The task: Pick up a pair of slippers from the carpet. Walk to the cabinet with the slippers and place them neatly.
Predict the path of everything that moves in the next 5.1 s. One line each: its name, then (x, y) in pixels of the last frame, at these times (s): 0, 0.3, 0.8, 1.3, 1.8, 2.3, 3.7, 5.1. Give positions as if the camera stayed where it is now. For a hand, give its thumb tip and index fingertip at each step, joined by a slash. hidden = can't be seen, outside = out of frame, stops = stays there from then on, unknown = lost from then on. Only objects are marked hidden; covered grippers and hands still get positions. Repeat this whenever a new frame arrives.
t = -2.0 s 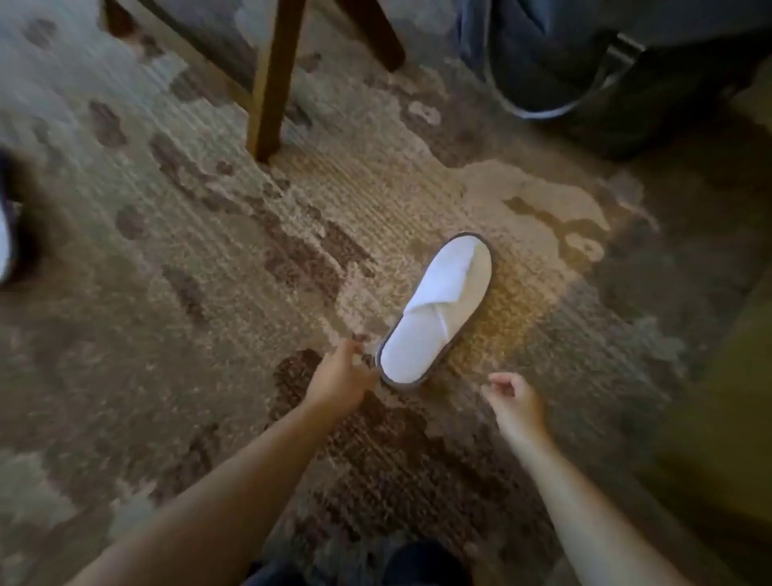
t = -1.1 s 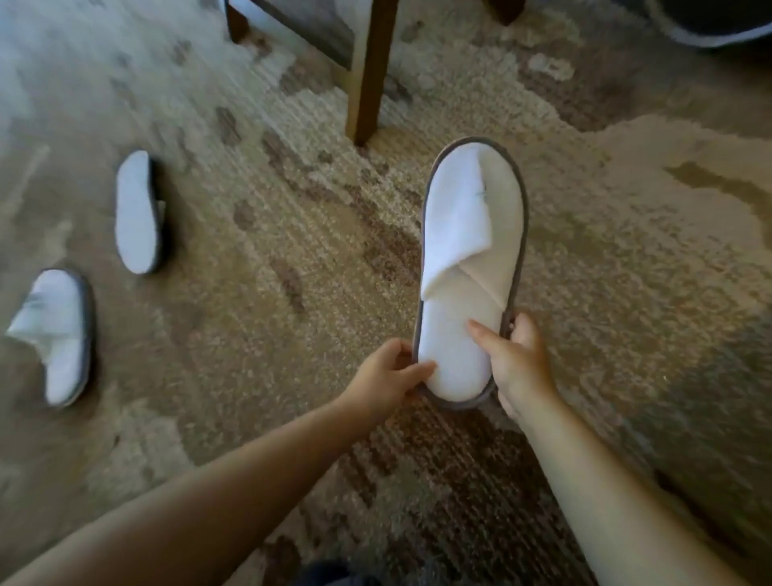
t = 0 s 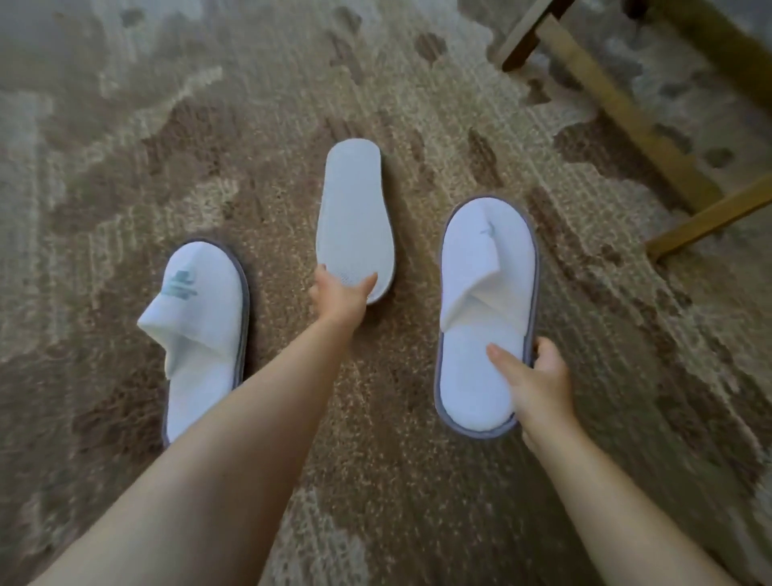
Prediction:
white slipper with grey trim: (486, 317) (489, 318) (472, 263) hidden hidden hidden hidden hidden
white slipper with grey trim: (355, 220) (368, 218) (309, 273) hidden hidden hidden hidden hidden
left hand: (375, 273)/(322, 267) (385, 274)/(360, 273) (265, 307)/(243, 293) unknown
right hand: (484, 340)/(506, 332) (489, 341)/(514, 329) (501, 375)/(552, 343) unknown

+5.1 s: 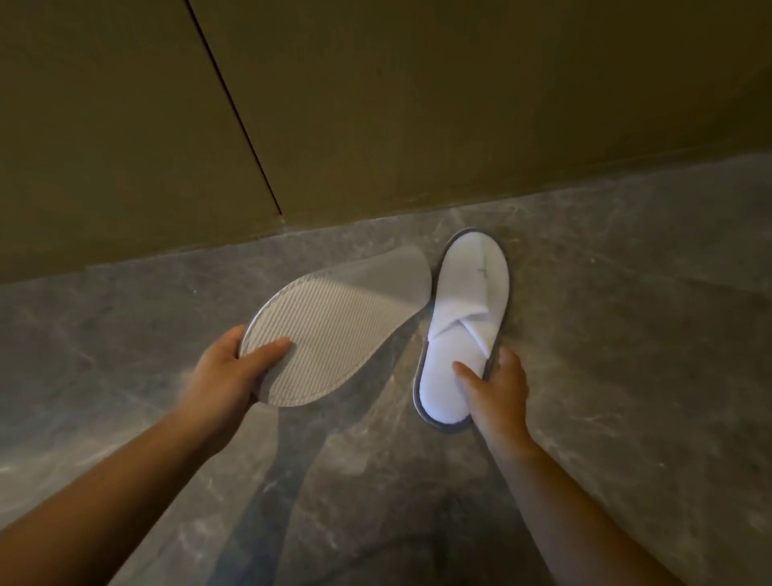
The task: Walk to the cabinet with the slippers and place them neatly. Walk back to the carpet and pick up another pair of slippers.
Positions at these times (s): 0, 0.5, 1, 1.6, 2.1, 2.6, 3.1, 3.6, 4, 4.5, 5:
white slipper with grey trim: (462, 326) (455, 318) (455, 318) (455, 318) (455, 318) (438, 322) (368, 322) (299, 322) (276, 323) (115, 281) (115, 281)
white slipper with grey trim: (338, 324) (310, 381) (320, 349) (340, 361) (251, 366) (238, 354) (232, 338) (224, 339) (222, 340) (172, 329) (172, 329)
left hand: (283, 334)/(286, 321) (228, 284)/(236, 283) (307, 323)/(313, 284) (351, 380)/(364, 356) (258, 394)/(233, 367) (290, 465)/(275, 383) (298, 432)/(274, 356) (285, 446)/(273, 374) (283, 447)/(272, 373) (261, 437)/(248, 378) unknown
right hand: (451, 357)/(491, 339) (336, 347)/(346, 325) (336, 318)/(390, 268) (363, 312)/(343, 312) (344, 374)/(356, 346) (409, 385)/(471, 341) (375, 412)/(416, 338) (332, 405)/(369, 335) (331, 400)/(365, 333) (329, 385)/(359, 344) unknown

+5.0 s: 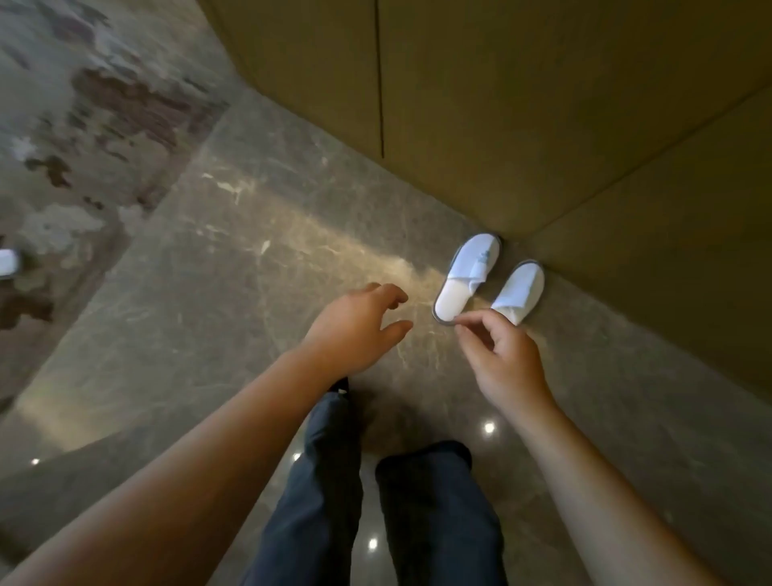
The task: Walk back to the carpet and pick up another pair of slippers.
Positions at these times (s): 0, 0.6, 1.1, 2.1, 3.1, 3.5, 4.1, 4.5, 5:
white slipper with green logo: (7, 262) (7, 262) (7, 262) (7, 262) (5, 269) outside outside outside outside

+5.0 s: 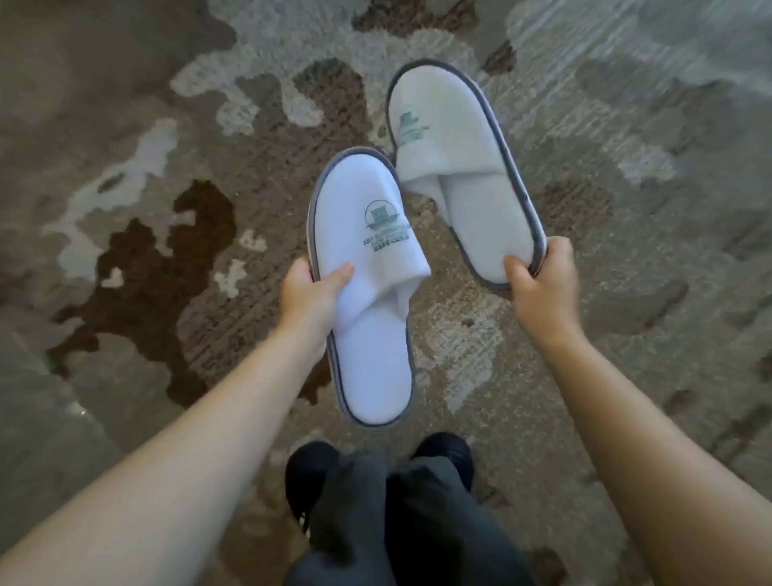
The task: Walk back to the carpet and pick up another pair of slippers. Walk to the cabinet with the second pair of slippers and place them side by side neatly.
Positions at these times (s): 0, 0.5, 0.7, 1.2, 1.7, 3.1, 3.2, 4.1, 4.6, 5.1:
white slipper with green logo: (365, 285) hidden hidden hidden hidden hidden hidden outside outside outside
white slipper with green logo: (463, 174) hidden hidden hidden hidden hidden hidden outside outside outside

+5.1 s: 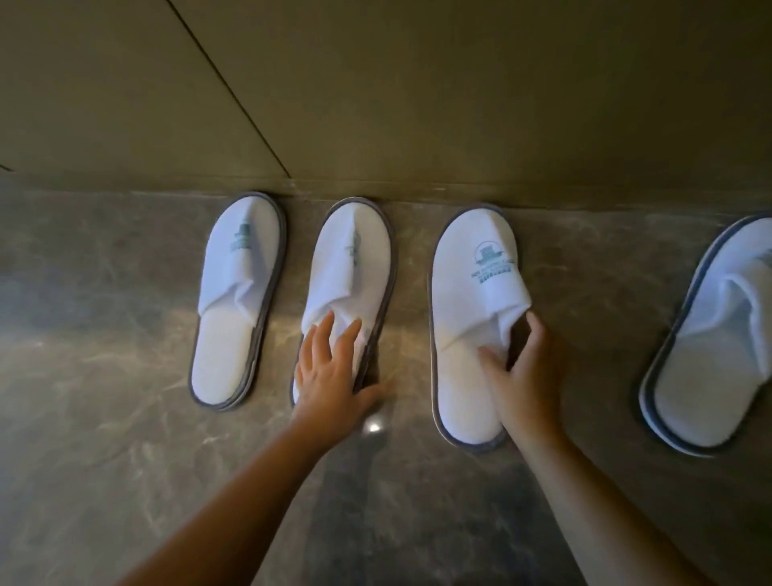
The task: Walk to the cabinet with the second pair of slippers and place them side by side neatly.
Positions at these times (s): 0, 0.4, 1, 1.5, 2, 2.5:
white slipper with green logo: (476, 326) (474, 318) (463, 318) (462, 318) (469, 319) (474, 318)
white slipper with green logo: (716, 335) (716, 335) (716, 335) (728, 327) (609, 328) (609, 323)
left hand: (387, 379)/(355, 311) (374, 394)/(328, 316) (407, 392)/(374, 309) (479, 422)/(472, 331) (485, 445)/(491, 347) (489, 446)/(499, 356)
right hand: (472, 345)/(517, 310) (412, 393)/(480, 324) (438, 378)/(493, 325) (620, 385)/(738, 371) (553, 421)/(635, 371) (551, 426)/(630, 375)

